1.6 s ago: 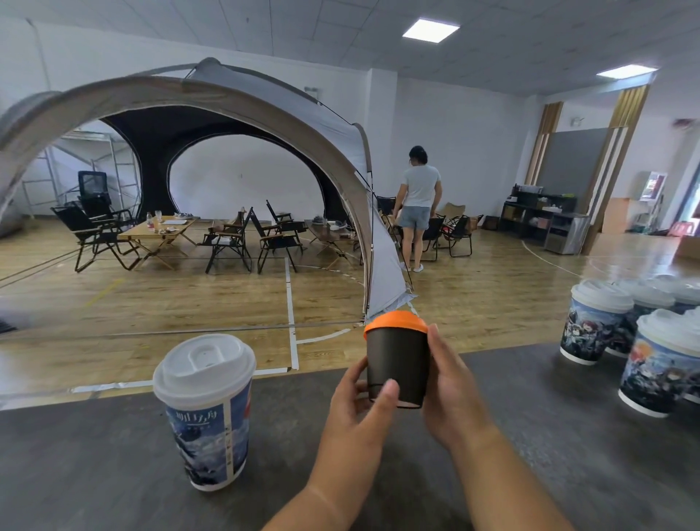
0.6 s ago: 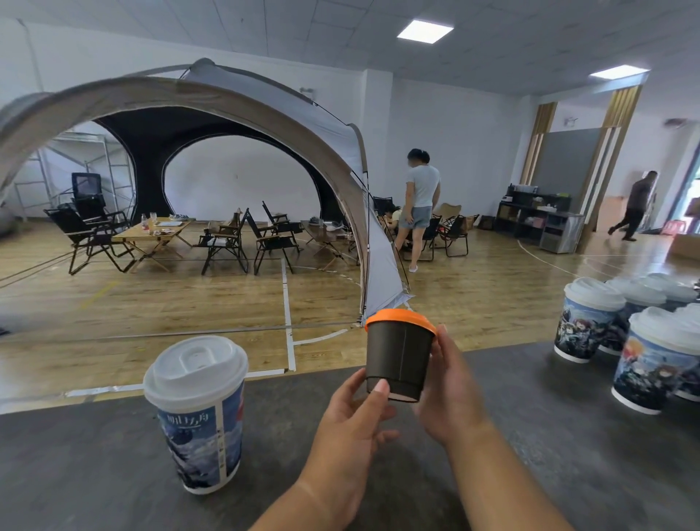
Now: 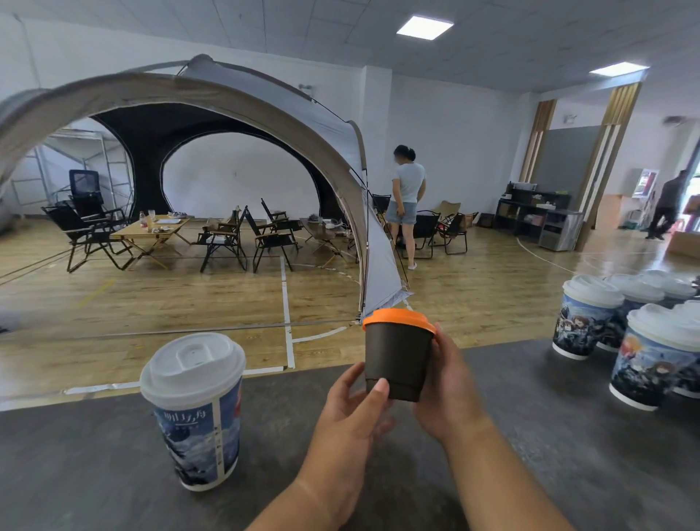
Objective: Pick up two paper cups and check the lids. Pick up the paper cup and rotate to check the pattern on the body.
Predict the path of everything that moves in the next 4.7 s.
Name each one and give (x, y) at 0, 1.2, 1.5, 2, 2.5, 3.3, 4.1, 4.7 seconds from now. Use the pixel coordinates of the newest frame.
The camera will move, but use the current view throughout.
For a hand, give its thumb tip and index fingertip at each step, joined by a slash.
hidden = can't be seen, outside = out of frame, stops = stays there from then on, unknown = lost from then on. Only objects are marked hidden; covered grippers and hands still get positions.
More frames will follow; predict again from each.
small black paper cup with orange lid: (398, 354) (370, 347) (401, 361) outside outside outside hidden hidden
tall blue illustrated paper cup with white lid: (197, 412) (197, 412) (197, 412) (197, 412) (197, 412) (197, 412) (207, 409) (216, 408)
left hand: (386, 386)/(369, 362) (380, 398)/(338, 350) (416, 421)/(382, 358) outside/(665, 394) outside/(699, 407) (353, 298)/(319, 250) (176, 350)/(210, 339) (175, 351)/(211, 341)
right hand: (434, 323)/(392, 326) (407, 326)/(386, 330) (450, 347)/(422, 348) outside/(688, 396) outside (404, 289)/(391, 289) (247, 317)/(232, 333) (246, 331)/(230, 345)

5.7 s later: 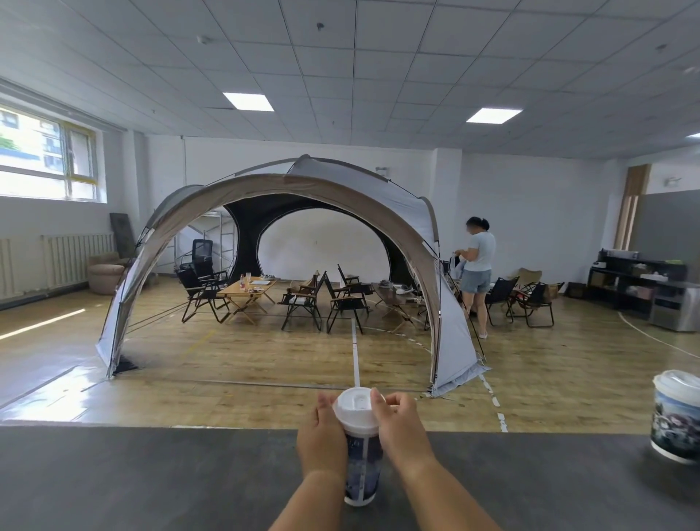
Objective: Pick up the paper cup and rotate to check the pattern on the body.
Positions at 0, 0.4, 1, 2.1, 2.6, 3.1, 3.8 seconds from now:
tall blue illustrated paper cup with white lid: (361, 447) (367, 445) (360, 446) (370, 450) (373, 450) (401, 369) (425, 290)
left hand: (321, 392)/(346, 398) (327, 394)/(345, 396) (343, 402)/(361, 410) (349, 403)/(365, 403) (369, 408)/(385, 415) (369, 325)/(399, 340) (435, 319)/(420, 313)
right hand: (373, 387)/(379, 401) (377, 396)/(383, 401) (374, 390)/(371, 399) (376, 405)/(381, 395) (387, 404)/(370, 395) (402, 335)/(405, 322) (467, 218)/(438, 226)

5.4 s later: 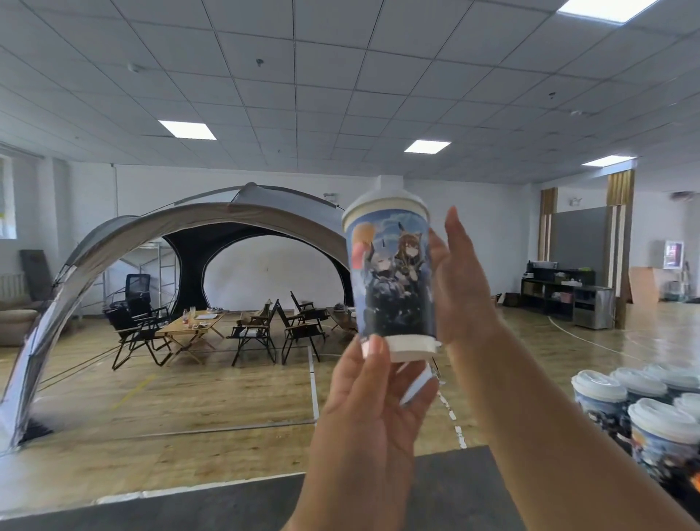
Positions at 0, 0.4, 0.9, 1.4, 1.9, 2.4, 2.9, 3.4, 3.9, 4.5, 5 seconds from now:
tall blue illustrated paper cup with white lid: (392, 276) (419, 284) (384, 285) (395, 283) (377, 288) (392, 308) (431, 314) (456, 431) (565, 426) (559, 410) (551, 416)
left hand: (390, 344)/(408, 326) (393, 337)/(454, 333) (388, 340)/(368, 317) (416, 374)/(421, 330) (347, 351)/(388, 325) (411, 363)/(388, 332) (433, 396)/(454, 356) (488, 510)/(448, 425) (584, 463)/(545, 428) (572, 445)/(534, 412) (418, 440)/(401, 419)
right hand: (456, 205)/(398, 213) (439, 207)/(385, 231) (421, 197)/(385, 219) (414, 204)/(360, 215) (403, 193)/(353, 218) (445, 220)/(397, 241) (454, 238)/(398, 251) (489, 382)/(453, 379) (579, 402)/(559, 403) (579, 410)/(567, 407) (472, 435)/(463, 436)

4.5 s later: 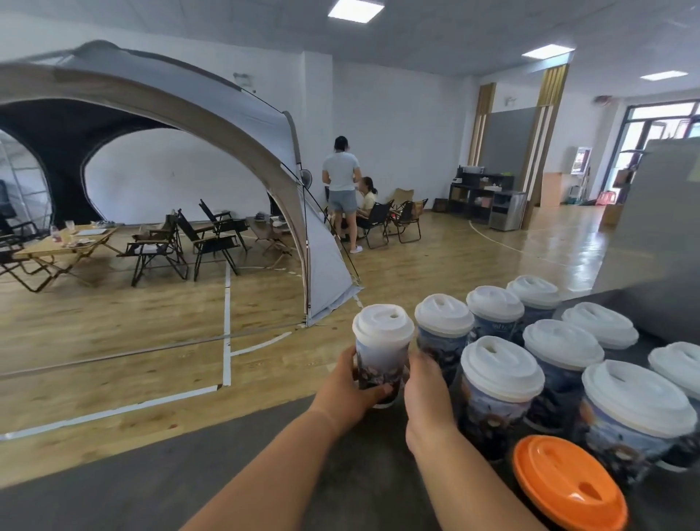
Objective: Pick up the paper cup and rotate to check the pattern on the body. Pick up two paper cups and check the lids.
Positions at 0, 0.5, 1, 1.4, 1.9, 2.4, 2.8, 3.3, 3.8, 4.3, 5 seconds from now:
tall blue illustrated paper cup with white lid: (382, 354) (368, 363) stops
left hand: (393, 394)/(364, 350) (98, 452)/(102, 408) unknown
right hand: (409, 350)/(400, 344) (215, 422)/(197, 427) unknown

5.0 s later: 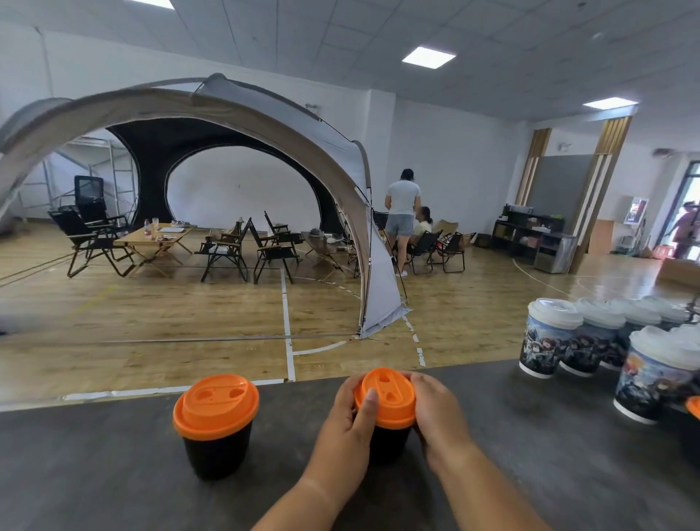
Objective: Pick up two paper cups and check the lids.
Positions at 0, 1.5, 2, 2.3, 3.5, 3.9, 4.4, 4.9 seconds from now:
small black paper cup with orange lid: (386, 416) (372, 422) (362, 425) (362, 422) (362, 432) (366, 429) (358, 427) (363, 414)
left hand: (376, 387)/(379, 377) (343, 374)/(356, 373) (341, 378)/(367, 387) (328, 377)/(350, 378) (341, 384)/(360, 400) (342, 381)/(364, 397) (336, 380)/(359, 396) (330, 368)/(363, 383)
right hand: (413, 373)/(393, 378) (377, 399)/(381, 388) (378, 391)/(367, 384) (363, 396)/(377, 383) (379, 394)/(366, 378) (389, 389)/(374, 379) (383, 390)/(368, 380) (353, 423)/(369, 365)

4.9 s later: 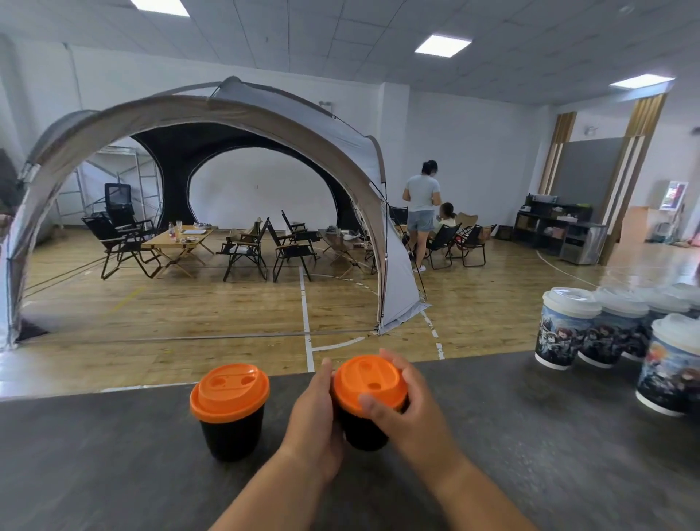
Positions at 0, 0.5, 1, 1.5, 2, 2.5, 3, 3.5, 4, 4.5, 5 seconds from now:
small black paper cup with orange lid: (369, 402) (435, 240) (412, 197) (427, 204) (442, 187) (419, 183) (453, 216) (387, 237) (399, 241) (400, 246) (437, 262)
left hand: (336, 358)/(369, 372) (413, 283)/(446, 282) (428, 259)/(376, 218) (409, 242)/(455, 232) (414, 225)/(450, 219) (439, 244)/(377, 196) (426, 263)/(499, 250) (431, 285)/(342, 235) (415, 293)/(395, 260) (390, 304)/(361, 256) (476, 335)/(409, 268)
right hand: (356, 408)/(375, 355) (475, 178)/(391, 214) (465, 95)/(417, 132) (478, 139)/(382, 173) (514, 95)/(393, 141) (515, 80)/(413, 119) (496, 134)/(403, 169) (439, 172)/(407, 178) (456, 184)/(391, 193) (454, 199)/(407, 185) (491, 194)/(420, 192)

